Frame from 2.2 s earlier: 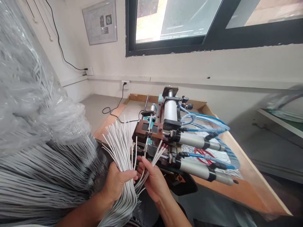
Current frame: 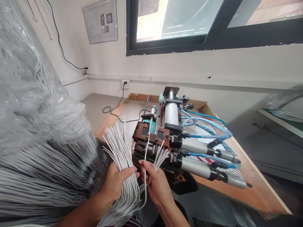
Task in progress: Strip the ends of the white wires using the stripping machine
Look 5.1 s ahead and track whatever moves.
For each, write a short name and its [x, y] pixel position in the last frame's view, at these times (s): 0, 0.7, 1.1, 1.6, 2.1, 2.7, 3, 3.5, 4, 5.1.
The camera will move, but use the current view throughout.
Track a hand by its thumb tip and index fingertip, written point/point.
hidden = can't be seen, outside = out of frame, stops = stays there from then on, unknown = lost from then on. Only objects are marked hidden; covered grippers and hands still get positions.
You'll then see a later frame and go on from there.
large bundle of white wires: [125, 169] [121, 166] [117, 169] [115, 182] [120, 172] [123, 169] [122, 168] [125, 170] [131, 180] [126, 169]
small bunch of stripped white wires: [157, 166] [152, 182] [145, 195] [141, 202] [151, 200] [151, 196] [150, 196] [152, 200] [154, 186] hidden
left hand: [135, 168]/[133, 166] [132, 165]/[127, 160] [130, 170]/[128, 165] [131, 186]/[126, 176] [133, 175]/[130, 172] [136, 172]/[131, 169] [135, 171]/[131, 169] [138, 177]/[134, 171] [143, 187]/[141, 184] [138, 173]/[135, 163]
right hand: [144, 161]/[140, 162] [140, 179]/[136, 183] [135, 195]/[132, 205] [134, 200]/[134, 223] [139, 195]/[135, 197] [140, 192]/[135, 198] [138, 193]/[134, 199] [138, 197]/[135, 205] [143, 177]/[143, 184] unknown

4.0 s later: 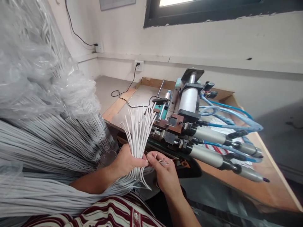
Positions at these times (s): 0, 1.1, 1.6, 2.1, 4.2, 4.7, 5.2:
large bundle of white wires: [137, 156] [134, 146] [127, 140] [143, 129] [134, 146] [138, 147] [134, 142]
left hand: [149, 163]/[147, 161] [145, 152]/[143, 143] [139, 145]/[137, 134] [155, 136]/[155, 120] [144, 147]/[143, 142] [149, 148]/[149, 146] [142, 140]/[140, 140]

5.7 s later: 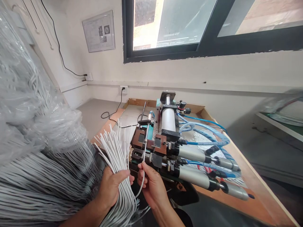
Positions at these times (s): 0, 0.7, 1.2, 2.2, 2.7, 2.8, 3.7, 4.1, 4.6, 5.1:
large bundle of white wires: [122, 173] [121, 175] [121, 174] [120, 177] [122, 180] [121, 179] [123, 178] [124, 183] [117, 178] [118, 178]
small bunch of stripped white wires: hidden [158, 174] [158, 169] [161, 172] [152, 173] [156, 177] [155, 167] [154, 170] [158, 185] [155, 178]
left hand: [129, 170]/[128, 171] [129, 173]/[127, 170] [129, 170]/[128, 170] [128, 172]/[126, 171] [133, 178]/[131, 174] [130, 175]/[127, 174] [132, 174]/[130, 171] [133, 181]/[133, 181] [125, 174]/[125, 174] [126, 174]/[126, 175]
right hand: [143, 162]/[138, 166] [142, 170]/[141, 172] [142, 167]/[141, 171] [144, 167]/[142, 171] [136, 171]/[134, 174] [140, 172]/[139, 175] [142, 160]/[139, 162] [141, 164]/[139, 163] [142, 177]/[139, 179] [139, 174]/[140, 186]

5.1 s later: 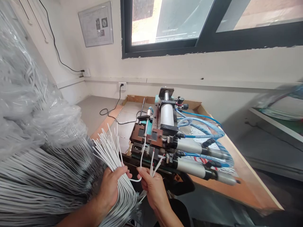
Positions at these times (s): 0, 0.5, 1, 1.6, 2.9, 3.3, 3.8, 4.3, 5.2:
large bundle of white wires: [119, 171] [120, 174] [123, 173] [124, 172] [124, 171] [124, 167] stops
small bunch of stripped white wires: [154, 170] hidden hidden hidden [156, 167] [160, 159] [159, 165] stops
left hand: [126, 167]/[126, 168] [128, 170]/[125, 167] [133, 170]/[132, 168] [135, 172]/[133, 170] [134, 172]/[134, 167] [133, 166]/[131, 163] [136, 166]/[135, 162] stops
right hand: [139, 167]/[140, 178] [134, 186]/[135, 191] [141, 162]/[136, 165] [140, 156]/[135, 159] [141, 162]/[139, 167] [144, 155]/[141, 159] [144, 161]/[143, 165] [141, 161]/[140, 163] [144, 165]/[140, 169]

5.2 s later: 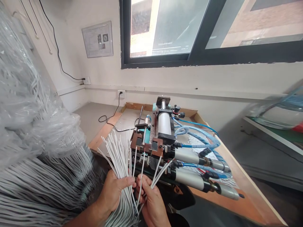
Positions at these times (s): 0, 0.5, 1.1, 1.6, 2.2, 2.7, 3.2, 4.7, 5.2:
large bundle of white wires: [124, 179] [123, 178] [120, 175] [114, 181] [116, 173] [120, 177] [120, 174] [119, 171] [120, 170]
small bunch of stripped white wires: [157, 178] [157, 173] [153, 181] [153, 211] [157, 176] [151, 175] [155, 174] [157, 177] [153, 183]
left hand: [135, 179]/[134, 175] [134, 177]/[133, 174] [131, 173]/[129, 168] [124, 180]/[123, 182] [125, 170]/[126, 168] [132, 177]/[128, 171] [129, 174]/[127, 170] [128, 168]/[126, 164] [129, 167]/[127, 164]
right hand: [143, 176]/[139, 180] [142, 171]/[139, 173] [138, 178]/[136, 187] [139, 218]/outside [145, 172]/[141, 178] [140, 170]/[134, 173] [142, 169]/[139, 168] [141, 173]/[138, 177] [137, 179]/[135, 181]

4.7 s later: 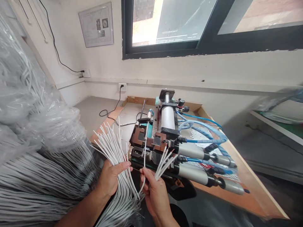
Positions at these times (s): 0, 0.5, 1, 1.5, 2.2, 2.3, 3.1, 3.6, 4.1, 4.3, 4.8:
large bundle of white wires: [121, 166] [122, 165] [122, 164] [124, 167] [121, 167] [123, 170] [123, 171] [123, 171] [122, 170] [124, 173] [120, 170]
small bunch of stripped white wires: [160, 172] [156, 177] [160, 171] [154, 176] [156, 173] [155, 170] [156, 167] [157, 170] [154, 165] [150, 167] [157, 185]
left hand: [130, 163]/[128, 159] [131, 162]/[129, 159] [130, 161]/[128, 158] [134, 165]/[132, 162] [131, 166]/[129, 163] [134, 170]/[131, 167] [134, 171]/[131, 169] [133, 169]/[133, 167] [131, 167]/[130, 167] [135, 174]/[137, 169] [128, 169]/[127, 168]
right hand: [144, 168]/[141, 172] [139, 174]/[137, 175] [144, 167]/[144, 175] [139, 175]/[137, 179] [142, 173]/[138, 176] [141, 171]/[136, 171] [143, 162]/[141, 162] [144, 166]/[141, 166] [142, 161]/[136, 164] [136, 167]/[134, 169] [139, 181]/[139, 187]

